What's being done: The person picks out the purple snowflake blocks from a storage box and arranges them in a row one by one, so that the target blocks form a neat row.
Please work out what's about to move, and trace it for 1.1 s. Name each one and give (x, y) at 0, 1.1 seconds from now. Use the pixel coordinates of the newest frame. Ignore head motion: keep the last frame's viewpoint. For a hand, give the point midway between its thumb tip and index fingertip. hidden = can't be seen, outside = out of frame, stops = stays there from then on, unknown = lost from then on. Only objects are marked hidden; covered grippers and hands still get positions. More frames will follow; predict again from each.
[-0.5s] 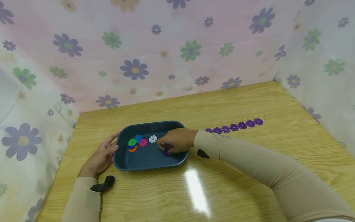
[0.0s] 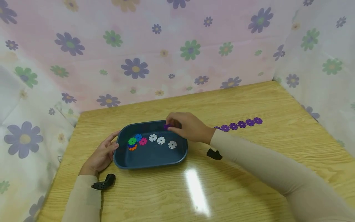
purple snowflake block: (167, 128) (261, 101)
right hand: (171, 129) (266, 100)

